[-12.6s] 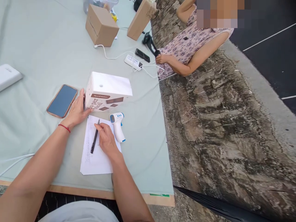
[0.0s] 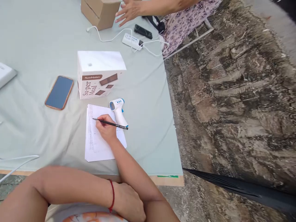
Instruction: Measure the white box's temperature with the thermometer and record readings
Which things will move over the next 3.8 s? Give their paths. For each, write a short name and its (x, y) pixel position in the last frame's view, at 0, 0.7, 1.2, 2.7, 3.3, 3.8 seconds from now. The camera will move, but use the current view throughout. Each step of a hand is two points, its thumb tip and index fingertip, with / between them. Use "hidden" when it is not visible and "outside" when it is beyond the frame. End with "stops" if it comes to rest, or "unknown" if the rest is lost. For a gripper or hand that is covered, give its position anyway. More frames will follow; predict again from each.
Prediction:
white and blue infrared thermometer: (119, 112) (119, 112) (119, 112) (125, 107) (132, 111) (132, 111)
black pen: (111, 123) (112, 126) (109, 126) (129, 119) (105, 133) (116, 124)
right hand: (98, 121)/(98, 121) (98, 121)/(96, 122) (97, 121)/(95, 123) (125, 117)/(128, 113) (103, 125)/(102, 121) (99, 121)/(97, 120)

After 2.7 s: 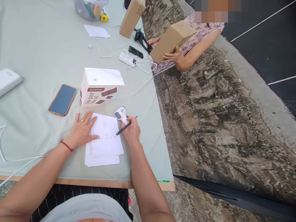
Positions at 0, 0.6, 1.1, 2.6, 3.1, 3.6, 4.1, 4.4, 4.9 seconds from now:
white and blue infrared thermometer: (122, 115) (130, 119) stops
black pen: (126, 126) (104, 140) (115, 131) (108, 131) stops
left hand: (96, 136)/(95, 117) (94, 133)/(93, 116) (90, 130)/(91, 119) (88, 126)/(90, 123) stops
right hand: (122, 125)/(125, 121) (103, 131)/(102, 128) (100, 127)/(98, 127) (96, 128)/(96, 129) stops

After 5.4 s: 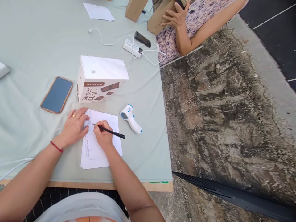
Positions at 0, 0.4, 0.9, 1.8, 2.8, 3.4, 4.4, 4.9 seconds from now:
black pen: (109, 131) (110, 138) (122, 135) (103, 123) stops
left hand: (85, 125)/(87, 121) (84, 124)/(86, 120) (81, 122)/(84, 119) stops
right hand: (96, 126)/(96, 127) (103, 124)/(100, 120) (115, 125)/(114, 122) (113, 126)/(108, 118) (112, 126)/(106, 124) stops

